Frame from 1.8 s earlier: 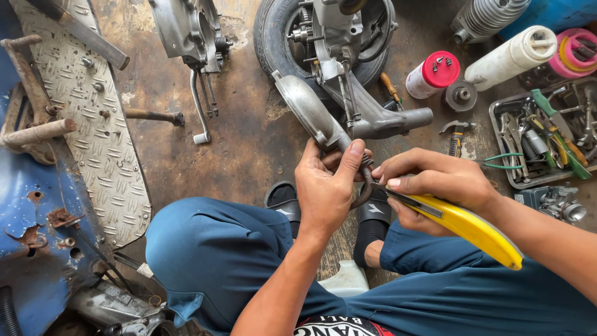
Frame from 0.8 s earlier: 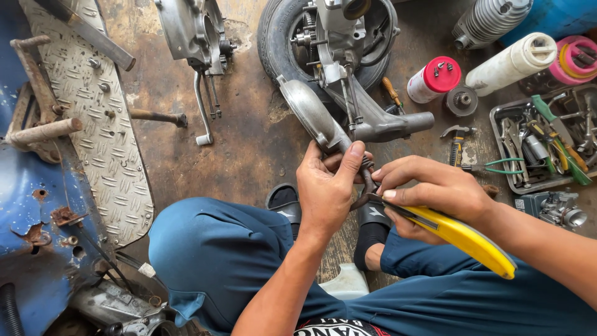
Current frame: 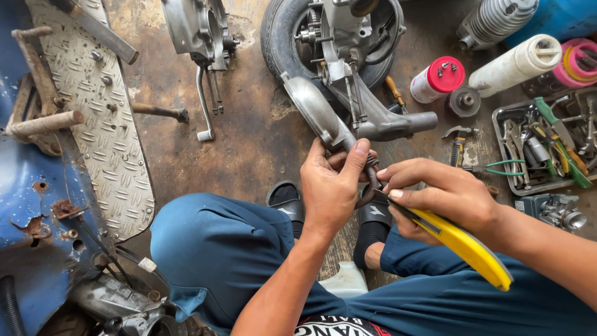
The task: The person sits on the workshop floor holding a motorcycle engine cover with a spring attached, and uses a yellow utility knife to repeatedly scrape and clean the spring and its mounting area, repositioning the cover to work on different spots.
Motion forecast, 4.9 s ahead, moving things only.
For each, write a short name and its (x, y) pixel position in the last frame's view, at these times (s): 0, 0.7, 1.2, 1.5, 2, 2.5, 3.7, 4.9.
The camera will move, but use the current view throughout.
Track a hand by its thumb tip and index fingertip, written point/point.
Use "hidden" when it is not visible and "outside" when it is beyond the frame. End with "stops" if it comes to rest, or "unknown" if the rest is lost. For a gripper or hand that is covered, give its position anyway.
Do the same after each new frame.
yellow utility knife: (453, 238) (455, 242) (452, 245) (449, 247) (456, 239) (481, 247) (474, 219) (453, 232)
right hand: (397, 215)/(394, 200) (398, 211)/(397, 203) (397, 213)/(398, 205) (393, 215)/(392, 207) (399, 214)/(399, 200) (408, 216)/(411, 203) (410, 203)/(414, 185) (398, 209)/(396, 202)

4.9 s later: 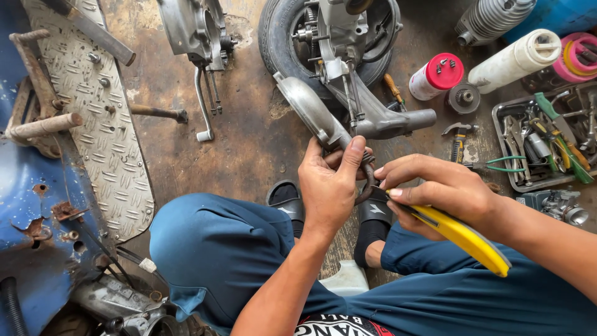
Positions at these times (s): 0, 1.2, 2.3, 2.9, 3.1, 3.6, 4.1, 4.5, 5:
silver engine cover with spring lever: (314, 116) (316, 112) (315, 110) (317, 104) (317, 104) (315, 105) (308, 109) (315, 123) (351, 137)
yellow utility knife: (452, 231) (453, 237) (448, 231) (450, 226) (448, 226) (493, 233) (433, 283) (454, 281) (465, 219)
left hand: (359, 145)/(349, 137) (362, 147)/(351, 136) (366, 142)/(348, 135) (375, 145)/(351, 130) (374, 146)/(350, 129) (366, 147)/(353, 132) (356, 142)/(345, 132) (343, 140)/(343, 133) (350, 144)/(374, 156)
right hand: (397, 206)/(395, 200) (393, 209)/(392, 201) (384, 196)/(391, 195) (389, 196)/(393, 194) (386, 198)/(392, 195) (424, 196)/(425, 184) (394, 233)/(369, 207) (403, 227)/(377, 208) (401, 208)/(403, 187)

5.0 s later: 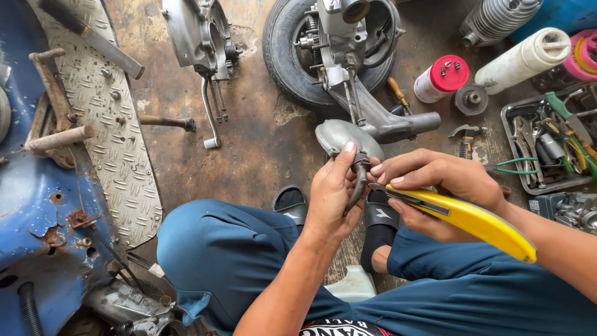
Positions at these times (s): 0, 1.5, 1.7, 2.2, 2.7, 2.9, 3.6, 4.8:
silver engine cover with spring lever: (347, 140) (327, 144) (326, 145) (326, 144) (327, 146) (324, 146) (321, 145) (338, 147)
yellow utility knife: (459, 215) (444, 215) (441, 217) (443, 216) (443, 222) (442, 225) (444, 226) (456, 225)
left hand: (347, 147)/(371, 158) (338, 154)/(349, 156) (337, 155)/(347, 157) (339, 155)/(350, 154) (339, 154)/(351, 156) (337, 155)/(347, 154) (338, 155)/(345, 154) (340, 158)/(354, 162)
right hand: (397, 207)/(397, 186) (383, 211)/(379, 192) (379, 211)/(378, 194) (381, 211)/(383, 193) (384, 210)/(382, 195) (385, 209)/(381, 195) (386, 208)/(379, 194) (388, 216)/(382, 194)

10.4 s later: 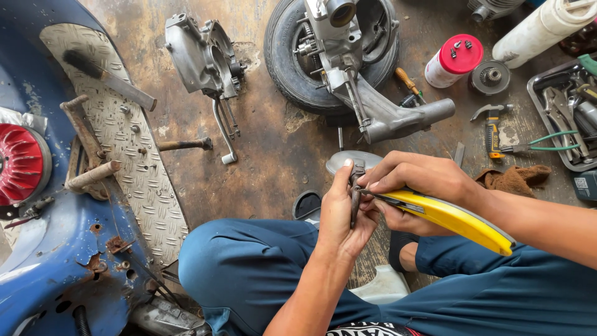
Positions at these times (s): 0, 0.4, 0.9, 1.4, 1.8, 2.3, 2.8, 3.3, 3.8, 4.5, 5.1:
silver engine cover with spring lever: (354, 162) (352, 163) (358, 167) (353, 163) (363, 162) (368, 161) (369, 160) (369, 158) (372, 159) (369, 164) (359, 161)
yellow utility knife: (444, 216) (445, 210) (480, 223) (455, 203) (448, 193) (449, 193) (449, 192) (449, 190) (472, 227) (427, 294) (461, 194)
left hand: (348, 156)/(358, 176) (346, 159)/(358, 174) (346, 168)/(367, 175) (345, 162)/(365, 179) (355, 166)/(366, 175) (353, 160)/(365, 178) (354, 162)/(361, 180) (353, 161)/(364, 179) (355, 160)/(368, 172) (348, 160)/(363, 168) (343, 155)/(360, 165)
right hand: (379, 194)/(378, 193) (378, 195)/(377, 190) (413, 206)/(385, 185) (392, 206)/(375, 185) (387, 203)/(377, 181) (388, 209)/(379, 190) (388, 207)/(376, 187) (387, 209)/(377, 188) (409, 199)/(379, 179) (390, 251)/(371, 225) (400, 204)/(386, 175)

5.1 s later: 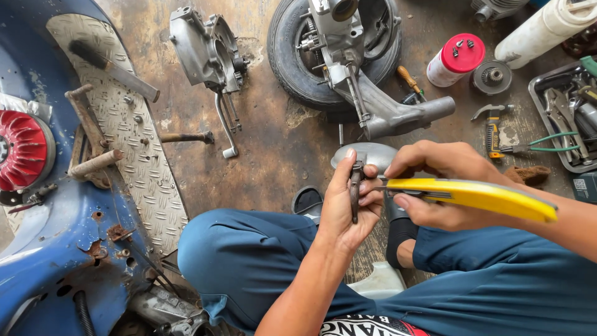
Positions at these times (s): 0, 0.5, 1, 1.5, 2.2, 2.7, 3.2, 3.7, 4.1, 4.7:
yellow utility knife: (468, 194) (436, 218) (432, 233) (433, 234) (432, 237) (432, 240) (432, 241) (438, 241) (439, 223) (512, 182)
left hand: (348, 153)/(365, 164) (338, 152)/(365, 167) (343, 153)/(363, 170) (346, 153)/(366, 171) (350, 154)/(371, 173) (350, 155)/(369, 174) (348, 153)/(371, 172) (346, 154)/(367, 172) (348, 155)/(362, 168) (354, 159)/(380, 177)
right hand: (405, 204)/(393, 173) (384, 212)/(371, 199) (385, 227)/(368, 208) (387, 204)/(379, 206) (385, 222)/(377, 209) (383, 222)/(378, 209) (380, 227)/(375, 211) (394, 191)/(357, 194) (391, 183)/(362, 162) (444, 145)/(430, 127)

